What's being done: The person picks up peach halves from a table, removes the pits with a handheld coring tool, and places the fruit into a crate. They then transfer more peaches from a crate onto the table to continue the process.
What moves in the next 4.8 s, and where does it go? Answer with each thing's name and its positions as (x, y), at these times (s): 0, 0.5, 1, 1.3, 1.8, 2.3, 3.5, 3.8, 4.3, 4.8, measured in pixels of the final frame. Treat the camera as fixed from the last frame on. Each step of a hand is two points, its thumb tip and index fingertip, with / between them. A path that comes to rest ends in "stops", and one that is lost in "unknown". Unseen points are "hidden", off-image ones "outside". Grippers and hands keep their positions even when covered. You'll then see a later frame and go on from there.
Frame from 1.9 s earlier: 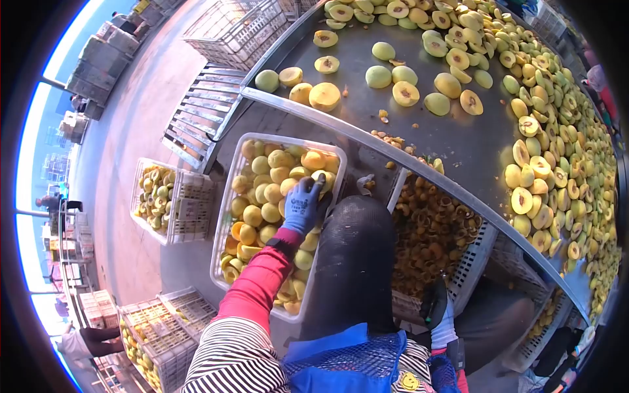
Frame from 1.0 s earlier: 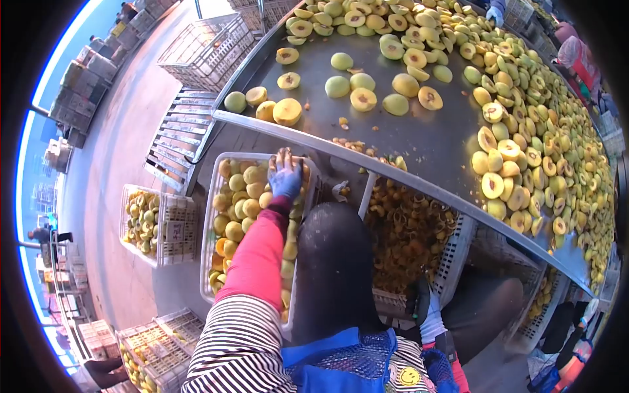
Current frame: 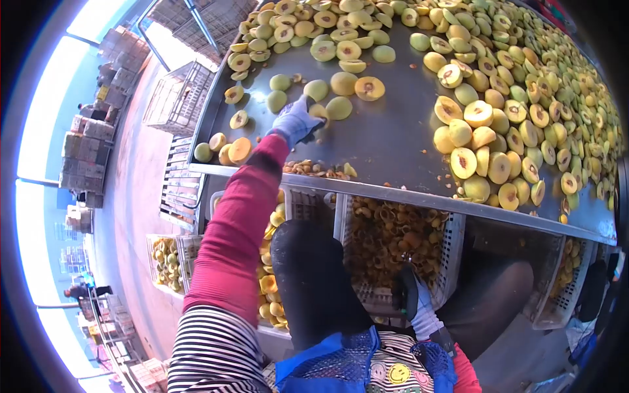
green-handled coring tool: (406, 272) (397, 279) (378, 306) (386, 324) (400, 285) (393, 272) (409, 283) (412, 274) (412, 267) (412, 273)
yellow peach half: (317, 114) (385, 254) (385, 283) (387, 290) (240, 241) hidden hidden hidden hidden hidden
green-skinned peach half: (339, 108) (339, 108) (339, 108) (339, 108) (339, 108) (339, 108) (339, 108) (339, 108) (366, 99) (407, 254)
left hand: (326, 121)/(312, 108) (376, 249)/(385, 229) (373, 276)/(386, 269) (371, 274)/(386, 277) (239, 237)/(237, 229) (284, 214)/(281, 201) (251, 198)/(242, 191) (254, 144)/(238, 139) (387, 115)/(371, 104) (406, 245)/(415, 239)
right hand: (408, 269)/(398, 277) (394, 290)/(396, 271) (377, 315)/(368, 314) (402, 316)/(391, 347) (407, 277)/(393, 293) (397, 266)/(389, 280) (408, 276)/(400, 286) (413, 270)/(404, 280) (414, 266)/(405, 269) (407, 282)/(409, 265)

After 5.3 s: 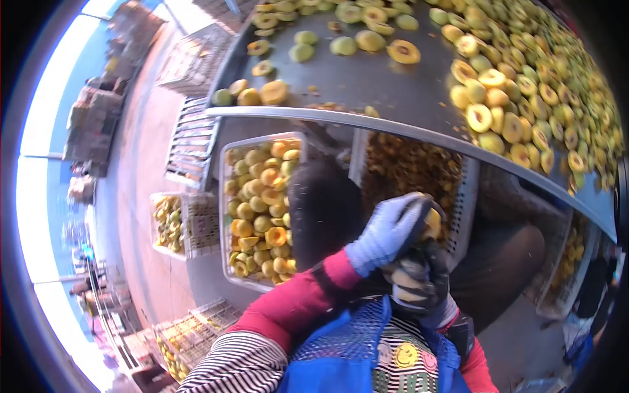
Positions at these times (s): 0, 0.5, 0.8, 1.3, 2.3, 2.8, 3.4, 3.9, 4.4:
green-handled coring tool: (423, 248) (427, 228) (429, 217) (438, 215) (429, 201) (423, 233) (425, 256) (431, 229) (413, 222)
green-skinned peach half: (429, 223) (270, 169) hidden hidden hidden hidden hidden hidden hidden
oval yellow peach half: (403, 52) (403, 52) (403, 52) (403, 52) (425, 180) (420, 210) (431, 228) (384, 230) (232, 170)
left hand: (424, 204)/(430, 207) (256, 166)/(259, 159) (268, 157)/(258, 144) (255, 142)/(251, 138) (432, 155)/(436, 157) (427, 194)/(429, 190) (436, 221)/(435, 209) (351, 202)/(370, 203) (236, 173)/(224, 168)
right hand: (433, 241)/(414, 265) (453, 235)/(416, 227) (445, 220)/(419, 218) (441, 210)/(421, 219) (424, 208)/(426, 194) (417, 240)/(411, 224) (440, 247)/(436, 278) (446, 235)/(436, 258) (427, 219)/(405, 230)

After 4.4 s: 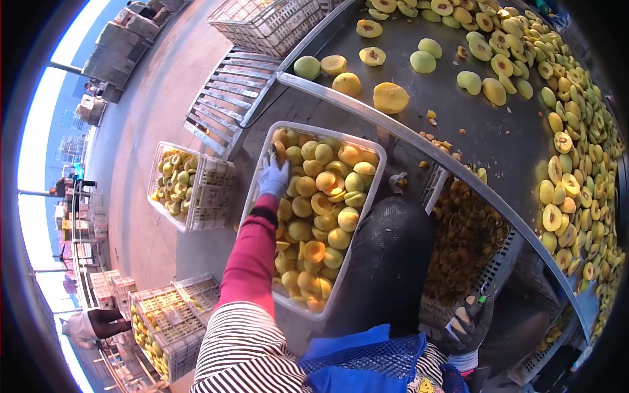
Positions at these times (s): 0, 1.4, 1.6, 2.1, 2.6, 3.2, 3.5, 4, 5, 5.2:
green-handled coring tool: (482, 300) (455, 272) (453, 265) (462, 267) (470, 276) (498, 296) (522, 289) (530, 288) (538, 297) (501, 311)
bunch of peach halves: (555, 196) (555, 196) (555, 196) (555, 196) (555, 196) (555, 196) (555, 196) (540, 182) (462, 124) (462, 124)
round yellow peach half: hidden hidden hidden hidden hidden hidden hidden hidden (528, 298) (502, 297)
left hand: (285, 161)/(271, 148) (276, 116)/(272, 127) (279, 115)/(271, 123) (315, 147)/(298, 136) (304, 138)/(289, 140) (282, 118)/(277, 124) (567, 178)/(572, 152) (561, 240)/(571, 224) (537, 288)/(533, 281) (511, 275)/(509, 279)
right hand: (491, 298)/(476, 306) (462, 261)/(450, 265) (447, 261)/(443, 266) (462, 262)/(450, 268) (469, 270)/(455, 277) (500, 298)/(486, 301) (521, 291)/(509, 294) (530, 292)/(518, 292) (531, 303)/(526, 294) (497, 315)/(496, 305)

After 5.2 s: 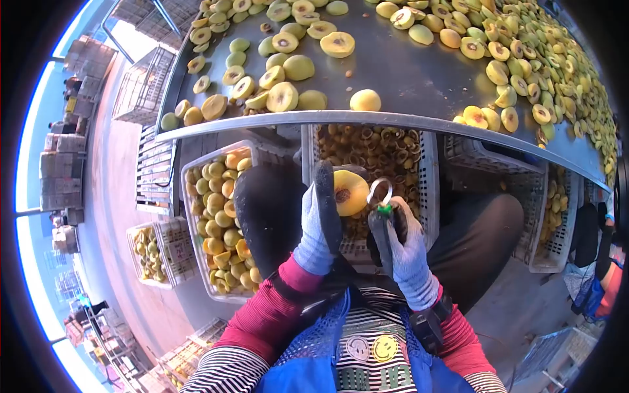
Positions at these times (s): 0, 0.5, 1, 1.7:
green-handled coring tool: (383, 209) (369, 257) (392, 247) (387, 199)
round yellow peach half: (347, 193) (374, 228) (253, 247) hidden
yellow-green peach half: (282, 97) (282, 97) (282, 97) (303, 87)
left hand: (316, 166)/(356, 171) (363, 213)/(370, 202) (249, 248)/(244, 237) (315, 105)/(299, 78)
right hand: (375, 215)/(375, 206) (370, 251)/(361, 266) (409, 243)/(396, 265) (388, 200)/(371, 209)

